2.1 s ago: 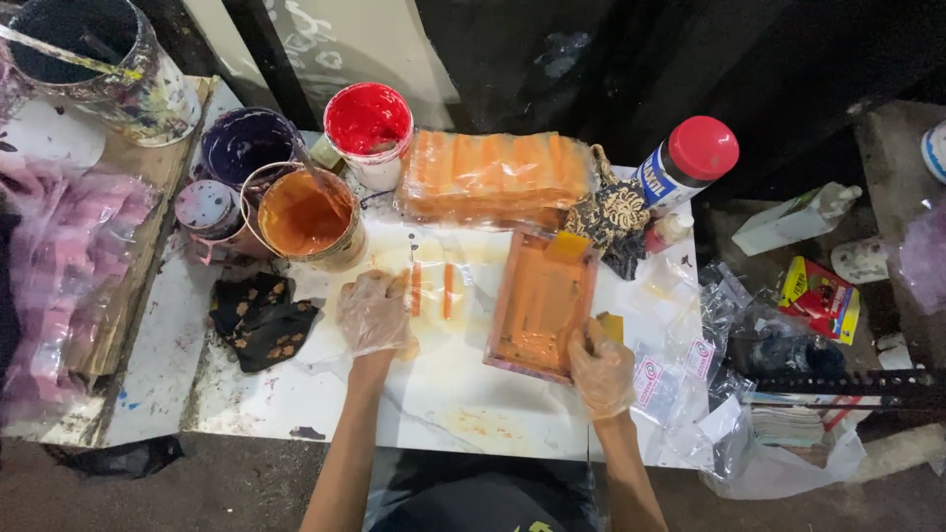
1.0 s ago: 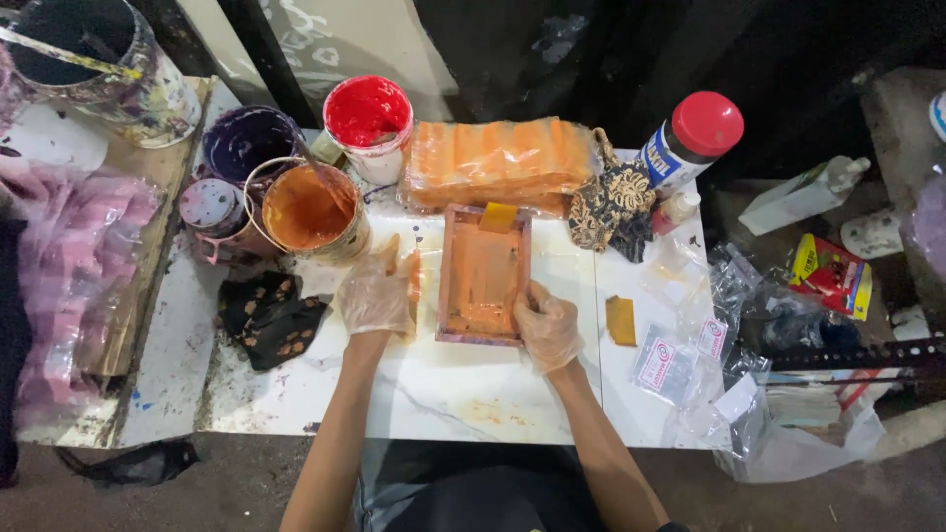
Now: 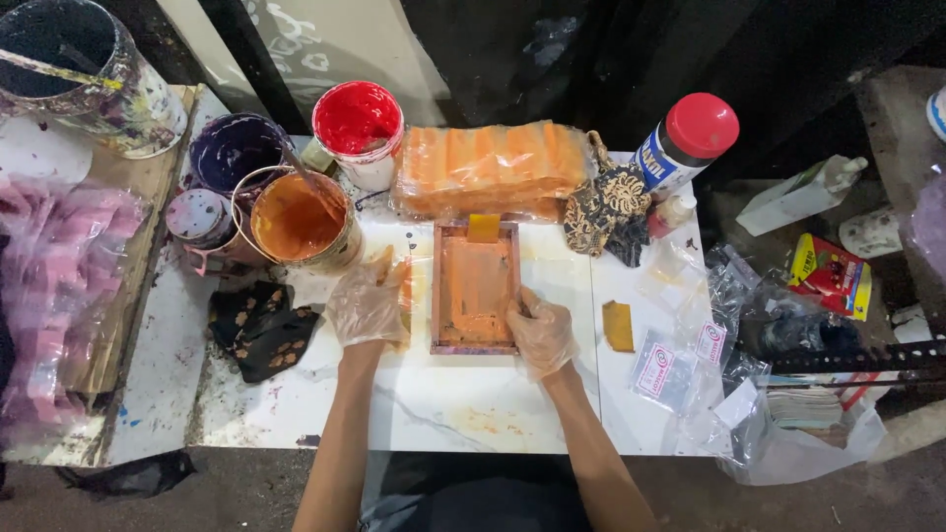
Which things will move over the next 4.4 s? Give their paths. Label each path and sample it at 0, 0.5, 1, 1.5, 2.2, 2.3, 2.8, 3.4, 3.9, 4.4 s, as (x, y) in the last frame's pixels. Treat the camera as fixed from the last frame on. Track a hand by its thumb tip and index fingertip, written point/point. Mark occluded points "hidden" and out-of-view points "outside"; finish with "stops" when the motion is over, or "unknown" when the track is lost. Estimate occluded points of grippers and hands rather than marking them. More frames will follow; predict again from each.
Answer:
small yellow squeegee: (483, 228) (483, 228) (483, 228) (483, 223) (483, 258) (477, 283) (465, 258) (484, 265) (475, 309) (470, 287)
left hand: (418, 253)/(400, 256) (409, 261)/(394, 263) (398, 265)/(389, 264) (438, 253)/(431, 222) (455, 256)/(452, 242) (451, 254)/(452, 241) (449, 257)/(450, 240) (444, 253)/(450, 238) (451, 243)/(444, 248) (467, 243)/(456, 248)
right hand: (524, 309)/(524, 306) (517, 311)/(523, 302) (526, 299)/(535, 290) (485, 221)/(486, 209) (480, 257)/(484, 259) (492, 296)/(493, 292) (465, 259)/(463, 261) (479, 259)/(486, 268) (468, 306)/(475, 316) (474, 287)/(479, 301)

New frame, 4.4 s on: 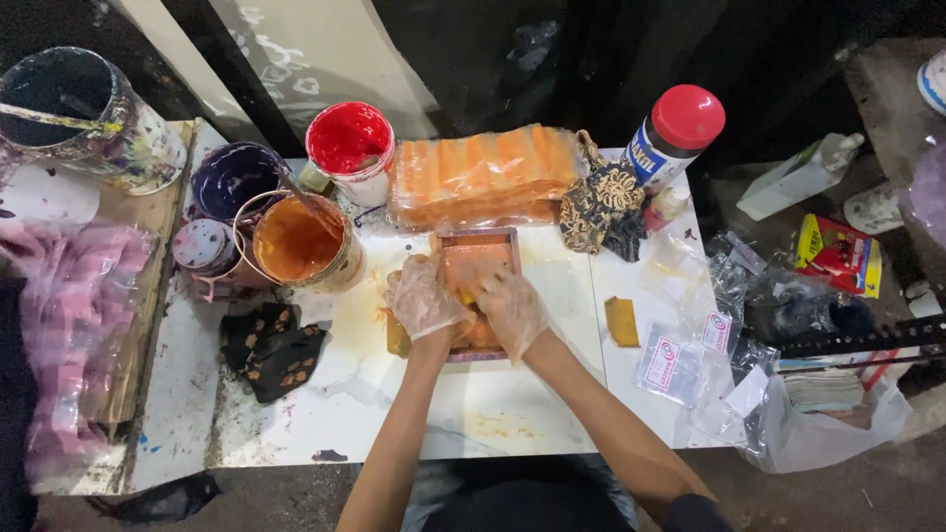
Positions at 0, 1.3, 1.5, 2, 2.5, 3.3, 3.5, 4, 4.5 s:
small yellow squeegee: (469, 296) (460, 269) (481, 308) (490, 259) (478, 301) (485, 297) (488, 264) (481, 305) (473, 279)
left hand: (461, 253)/(452, 258) (459, 249)/(437, 258) (460, 248)/(440, 257) (459, 250)/(439, 261) (458, 247)/(440, 261) (454, 249)/(438, 265) (452, 246)/(437, 265) (450, 250)/(436, 260) (446, 231)/(437, 252)
right hand: (475, 295)/(480, 308) (471, 265)/(466, 269) (490, 310)/(483, 316) (492, 265)/(494, 264) (488, 297)/(493, 308) (493, 297)/(500, 306) (488, 268)/(496, 273) (487, 308)/(489, 316) (481, 277)/(486, 289)

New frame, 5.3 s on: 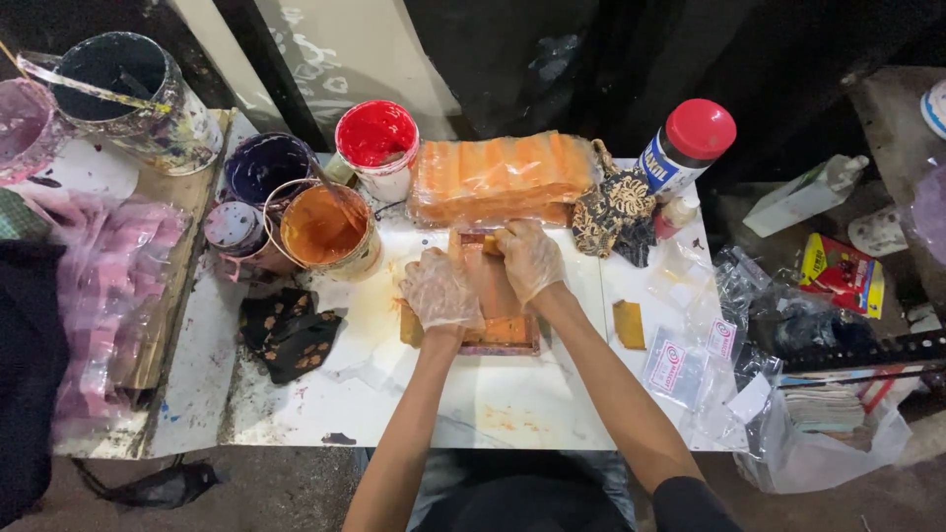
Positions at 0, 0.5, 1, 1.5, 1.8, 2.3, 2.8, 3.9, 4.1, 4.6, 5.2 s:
wooden screen printing frame with orange ink: (492, 290) (492, 290) (491, 292) (491, 292) (494, 294) (499, 288) (585, 268) (513, 293) stops
small yellow squeegee: (494, 244) (500, 237) (500, 237) (500, 237) (500, 237) (500, 237) (500, 237) (500, 237) (500, 237) (500, 237) (522, 239)
clear plastic strip with orange stripes: hidden hidden (436, 280) (436, 280) (437, 284) (442, 285) (470, 291) (453, 289) (453, 289) (453, 290) (451, 280)
left hand: (474, 239)/(457, 259) (461, 235)/(446, 263) (389, 247)/(424, 242) (384, 279)/(378, 292) (413, 276)/(396, 277) (422, 271)/(411, 271) (405, 282)/(394, 282) (405, 279)/(400, 284) (407, 278)/(402, 283) (406, 280)/(402, 284) (487, 290)/(479, 284)
right hand: (500, 241)/(498, 243) (541, 255)/(537, 245) (549, 260)/(549, 250) (533, 280)/(543, 268) (524, 290)/(537, 275) (537, 288)/(541, 283) (623, 275)/(621, 258) (553, 288)/(556, 293) (555, 287)/(558, 292) (554, 287)/(559, 286) (530, 236)/(531, 219)

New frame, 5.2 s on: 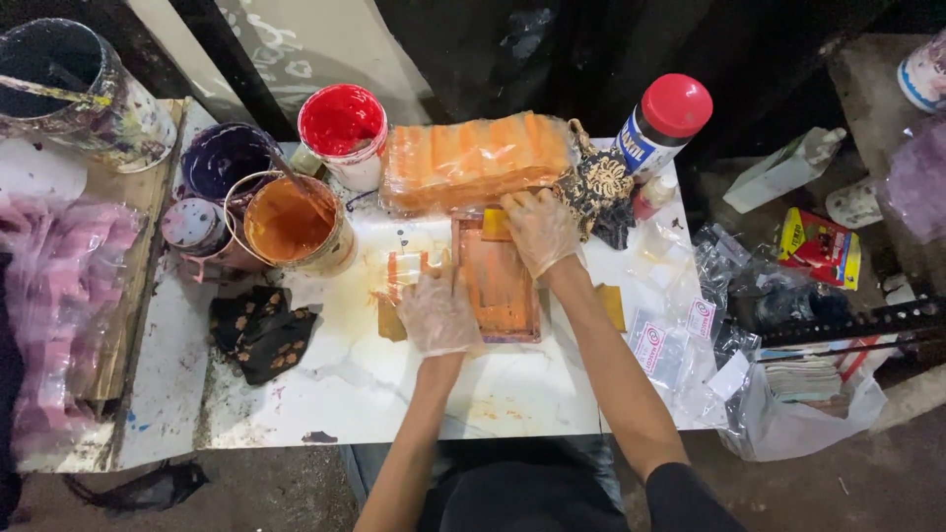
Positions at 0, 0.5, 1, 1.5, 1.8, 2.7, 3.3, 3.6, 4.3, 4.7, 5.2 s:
small yellow squeegee: (498, 223) (503, 237) (493, 294) (502, 298) (496, 293) (484, 254) (508, 255) (491, 290) (486, 279) (506, 289) (489, 305)
right hand: (506, 219)/(506, 201) (502, 242)/(503, 243) (497, 295)/(496, 298) (499, 306)/(507, 318) (506, 298)/(505, 303) (494, 253)/(487, 257) (505, 261)/(508, 262) (500, 294)/(502, 301) (487, 278)/(491, 289) (503, 287)/(510, 290) (492, 314)/(493, 318)

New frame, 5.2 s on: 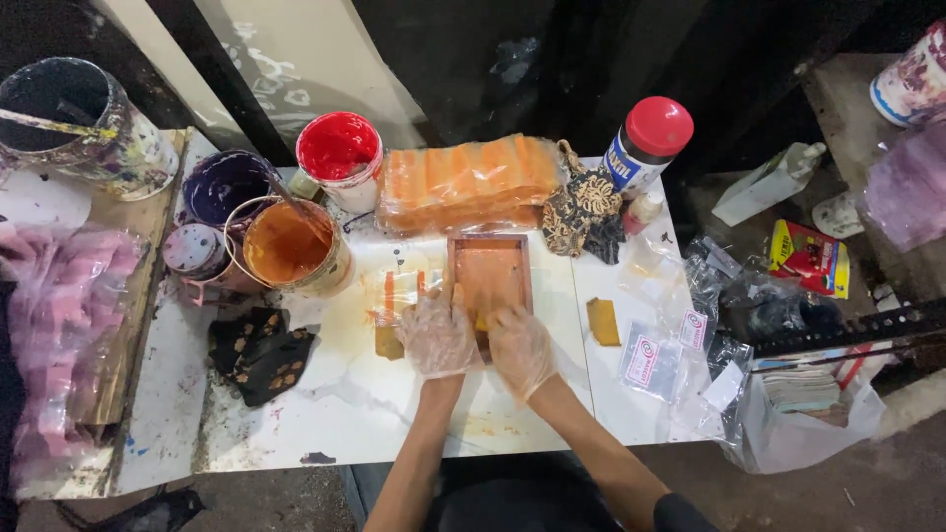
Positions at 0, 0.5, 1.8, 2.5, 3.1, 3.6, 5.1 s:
wooden screen printing frame with orange ink: (491, 296) (491, 294) (490, 296) (491, 292) (488, 293) (488, 296) (576, 272)
small yellow squeegee: (485, 321) (480, 283) (483, 256) (494, 318) (499, 238) (519, 235) (519, 235)
clear plastic strip with orange stripes: (423, 285) (423, 285) (423, 285) (423, 285) (423, 285) (422, 299) (443, 295)
left hand: (459, 292)/(450, 280) (460, 280)/(452, 287) (461, 279)/(446, 286) (456, 291)/(443, 299) (378, 300)/(379, 289) (394, 284)/(361, 284) (395, 292)/(369, 282)
right hand: (489, 329)/(490, 334) (486, 277)/(489, 286) (481, 258)/(490, 266) (498, 321)/(503, 328) (511, 240)/(520, 216) (529, 282)/(533, 276) (612, 282)/(616, 276)

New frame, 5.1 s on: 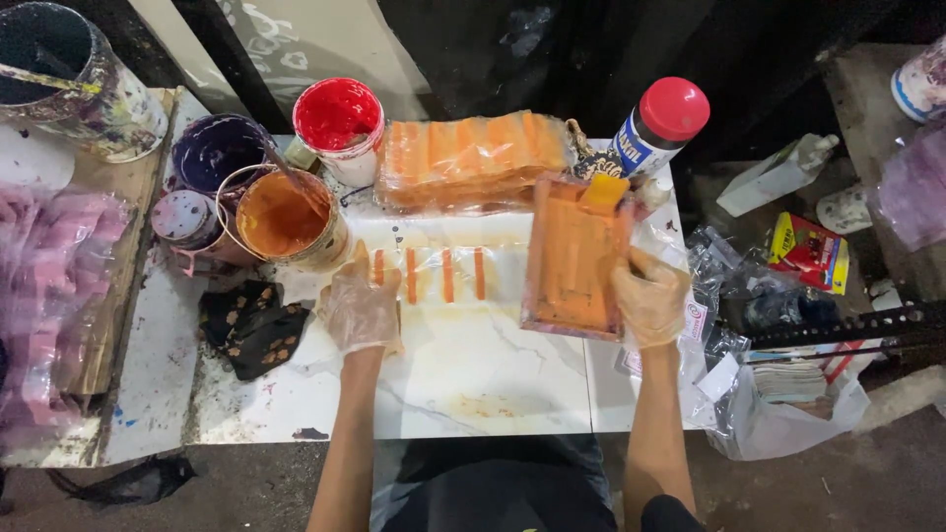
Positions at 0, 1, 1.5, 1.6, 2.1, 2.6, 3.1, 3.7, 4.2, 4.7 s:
wooden screen printing frame with orange ink: (579, 257) (512, 274) stops
small yellow squeegee: (603, 194) (603, 194) (603, 194) (603, 194) (520, 218) (514, 238) (505, 284) (510, 307) (519, 255) (502, 303)
left hand: (395, 270)/(369, 258) (391, 272)/(368, 264) (390, 270)/(372, 269) (383, 263)/(369, 270) (488, 285)/(473, 291) (492, 283)/(475, 279) (486, 287)/(470, 268) (491, 289)/(480, 274) (487, 293)/(476, 278) (486, 287)/(473, 267)
right hand: (616, 269)/(620, 263) (546, 269)/(550, 280) (540, 270)/(549, 279) (552, 269)/(563, 267) (528, 222)/(528, 208) (522, 244)/(526, 250) (516, 286)/(518, 297) (515, 313)/(519, 327) (515, 263)/(516, 260) (508, 310)/(511, 320)

